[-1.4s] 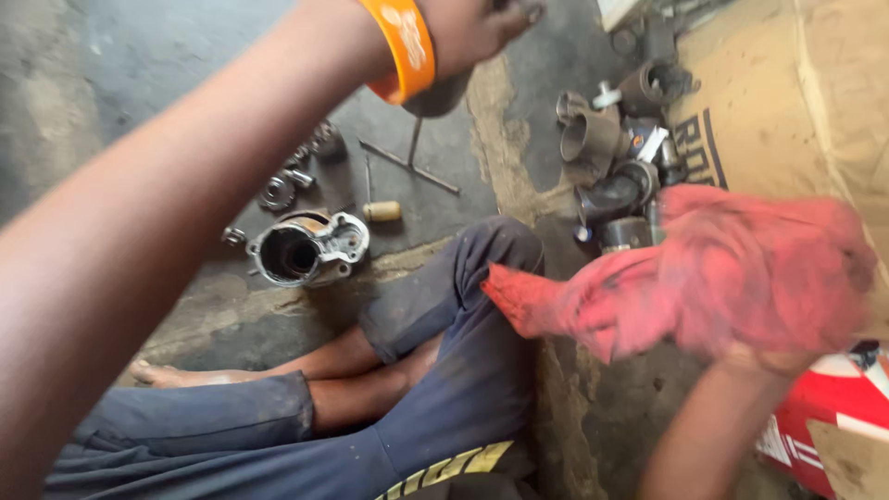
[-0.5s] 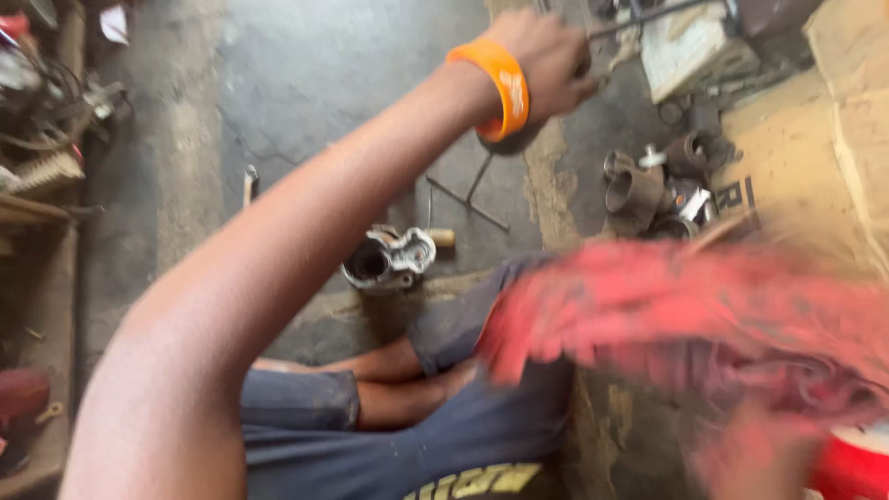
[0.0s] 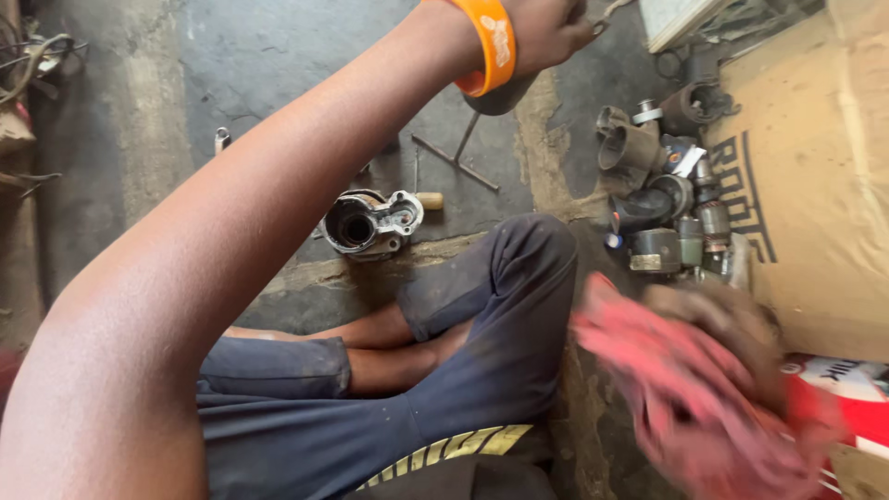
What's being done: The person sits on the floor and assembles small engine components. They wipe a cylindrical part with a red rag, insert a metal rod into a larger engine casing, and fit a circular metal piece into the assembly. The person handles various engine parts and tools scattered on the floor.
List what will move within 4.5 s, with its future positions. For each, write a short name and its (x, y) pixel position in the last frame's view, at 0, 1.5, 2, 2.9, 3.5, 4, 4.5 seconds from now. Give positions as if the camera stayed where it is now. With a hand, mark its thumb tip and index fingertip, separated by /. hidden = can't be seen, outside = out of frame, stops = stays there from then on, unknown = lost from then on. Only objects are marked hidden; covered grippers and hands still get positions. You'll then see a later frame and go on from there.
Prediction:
red rag: (694, 396) (753, 376) (715, 360) (499, 164) (484, 188) (502, 191) (512, 175)
left hand: (590, 29)/(563, 32) (586, 39)/(571, 27) (587, 40)/(557, 36) (556, 52)/(553, 33) (564, 57)/(562, 49) (559, 55)/(558, 27) (581, 61)/(588, 32)
right hand: (685, 364)/(675, 334) (705, 372)/(704, 361) (684, 347)/(684, 331) (490, 90)/(497, 82) (483, 130)/(490, 120) (503, 130)/(511, 119) (488, 125)/(496, 112)

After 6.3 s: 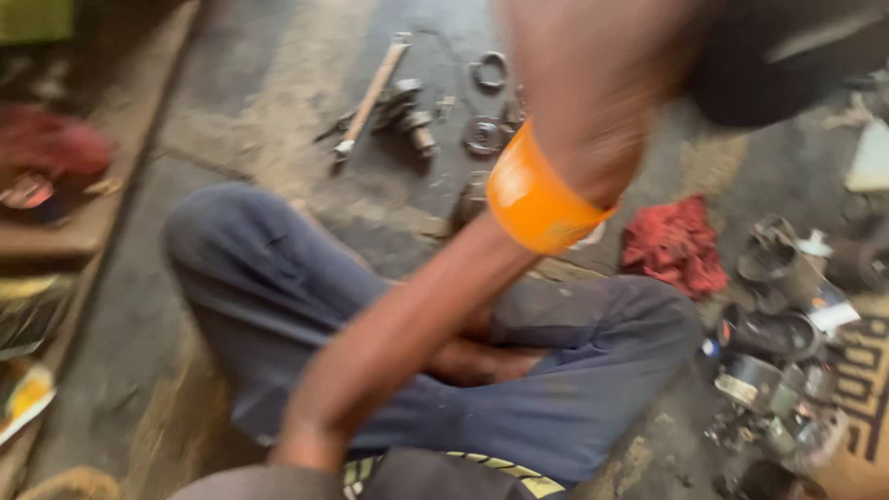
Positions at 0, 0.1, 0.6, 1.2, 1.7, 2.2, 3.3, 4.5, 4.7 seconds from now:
black cylindrical motor body: hidden (479, 138) (324, 244) (440, 279) (654, 308) (701, 115) (654, 112) stops
aluminium starter motor housing: (535, 201) (535, 201) (535, 201) (535, 201) (535, 201) (535, 201) (558, 220) (518, 297) (527, 294)
T-handle socket wrench: hidden hidden (683, 150) (635, 171) stops
right hand: (787, 212)/(806, 204) (745, 213)/(764, 206) (699, 180)/(713, 175) (514, 347)/(570, 238) (675, 342)/(651, 292) (683, 101)/(744, 98) (668, 208)/(680, 189) (608, 327)/(601, 264) (609, 344)/(599, 277)

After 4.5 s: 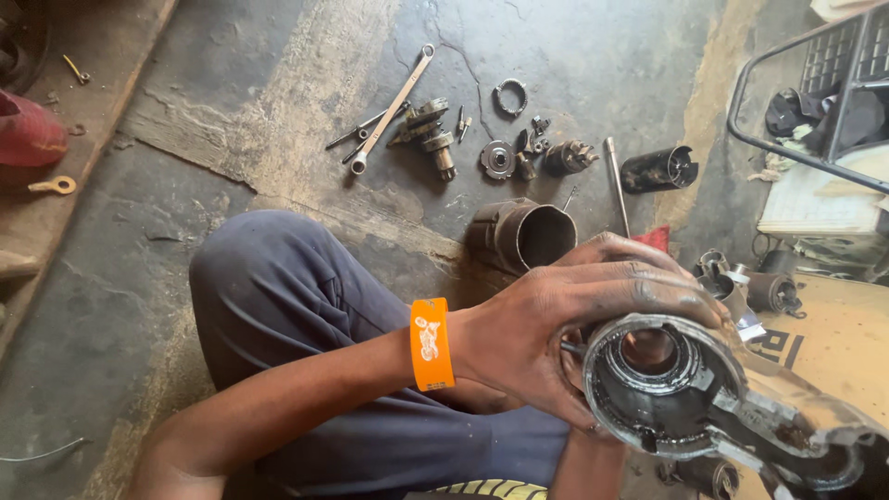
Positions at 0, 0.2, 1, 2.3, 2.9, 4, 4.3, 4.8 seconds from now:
aluminium starter motor housing: (715, 396) (718, 392) (709, 345) (713, 329) (699, 358) (697, 389) (698, 384) (694, 374)
left hand: (620, 431)/(679, 303) (620, 421)/(676, 297) (618, 367)/(654, 250) (619, 352)/(654, 251) (617, 397)/(668, 284) (610, 421)/(665, 299) (605, 416)/(655, 289) (608, 398)/(651, 277)
right hand: (652, 372)/(633, 310) (652, 386)/(631, 321) (671, 338)/(629, 269) (679, 292)/(637, 241) (657, 312)/(620, 268) (645, 344)/(611, 296) (644, 347)/(612, 297) (631, 353)/(597, 301)

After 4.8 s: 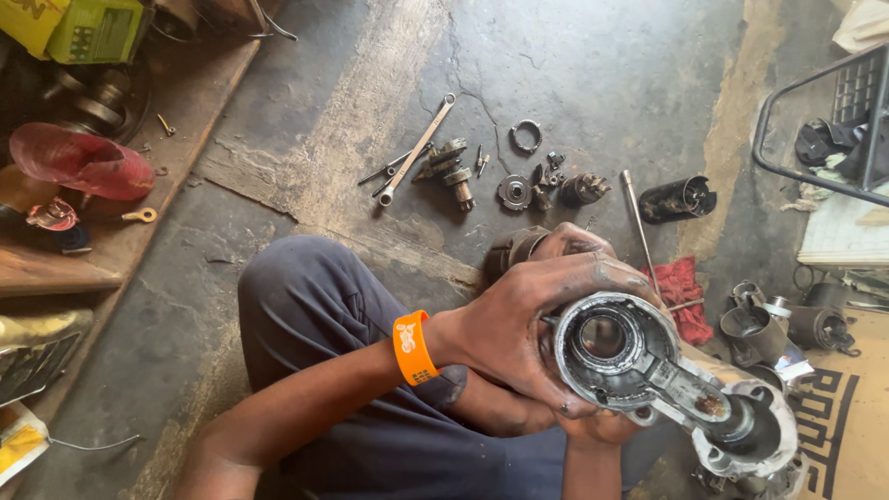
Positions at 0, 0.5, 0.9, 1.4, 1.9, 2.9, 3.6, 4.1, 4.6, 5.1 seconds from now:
aluminium starter motor housing: (667, 378) (633, 278) (632, 248) (592, 249) (586, 243) (657, 301) (658, 305) (658, 317) (648, 310) (637, 293)
left hand: (593, 405)/(628, 288) (607, 323)/(606, 237) (629, 235)/(616, 229) (581, 228)/(577, 232) (585, 229)/(580, 228) (628, 347)/(651, 265) (621, 345)/(648, 268) (625, 348)/(655, 279) (622, 345)/(648, 274) (620, 340)/(633, 262)
right hand: (642, 377)/(608, 325) (608, 355)/(579, 316) (581, 339)/(590, 286) (532, 340)/(550, 295) (535, 334)/(552, 279) (644, 305)/(613, 259) (642, 307)/(615, 267) (643, 316)/(616, 271) (631, 311)/(605, 273) (616, 303)/(591, 294)

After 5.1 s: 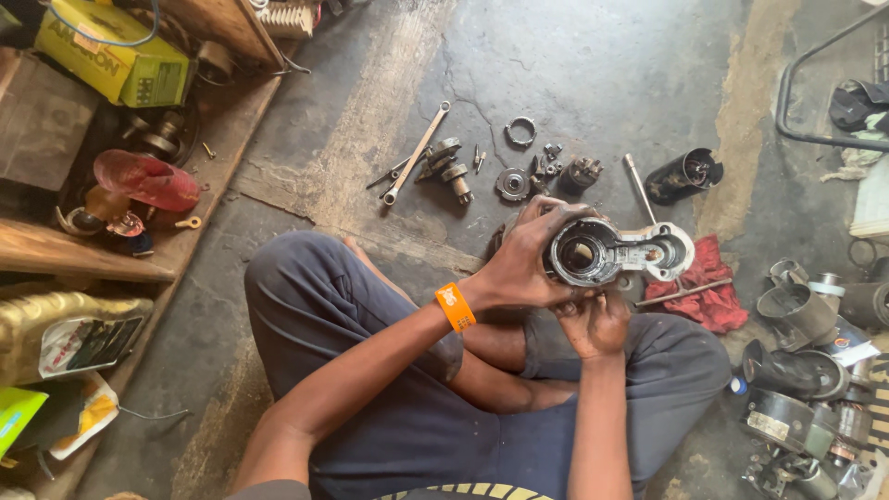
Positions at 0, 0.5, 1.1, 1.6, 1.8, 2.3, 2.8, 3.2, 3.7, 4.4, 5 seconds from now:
aluminium starter motor housing: (618, 253) (618, 254) (601, 240) (586, 235) (585, 236) (567, 230) stops
starter pinion drive assembly: (449, 168) (449, 168) (449, 168) (449, 168) (449, 168) (449, 168) (452, 156) (458, 191) (505, 159) (566, 266) (559, 285)
left hand: (593, 293)/(594, 212) (591, 288)/(592, 210) (576, 270)/(584, 202) (563, 267)/(566, 200) (554, 265)/(568, 195) (464, 160)/(476, 139) (460, 156)/(474, 137) (454, 196)/(457, 164) (519, 186)/(519, 145) (620, 236)/(576, 192) (593, 295)/(626, 227)
right hand: (614, 274)/(586, 267) (617, 271)/(590, 264) (598, 264)/(581, 256) (629, 261)/(623, 260) (622, 262)/(618, 267) (621, 263)/(619, 266) (611, 257)/(605, 259) (605, 254)/(597, 253) (614, 273)/(626, 253) (569, 281)/(571, 271) (619, 335)/(576, 344)

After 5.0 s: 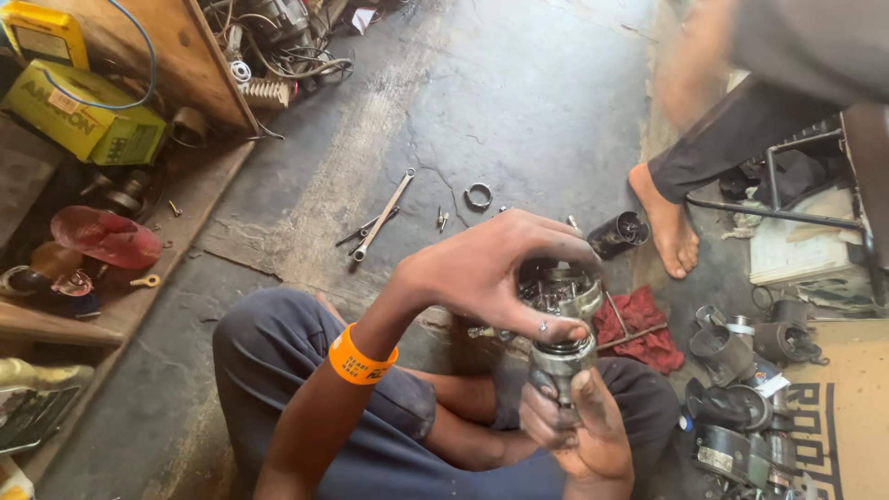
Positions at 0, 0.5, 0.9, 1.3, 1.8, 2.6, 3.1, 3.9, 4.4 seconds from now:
starter pinion drive assembly: (561, 319) (594, 329) (547, 341) (572, 324) (562, 334) (529, 312) (552, 319) (545, 317) (561, 323)
left hand: (570, 337)/(590, 278) (573, 242)/(564, 238) (572, 238)/(639, 243) (534, 298)/(545, 182) (629, 298)/(626, 293) (595, 257)/(591, 232) (501, 233)/(472, 199) (590, 324)/(584, 263) (618, 315)/(613, 282)
right hand: (589, 376)/(551, 389) (569, 376)/(568, 381) (534, 393)/(541, 386) (556, 374)/(559, 367) (547, 371)/(552, 365) (526, 372)/(533, 364) (541, 372)/(551, 368) (535, 361)/(546, 345) (553, 356)/(545, 365)

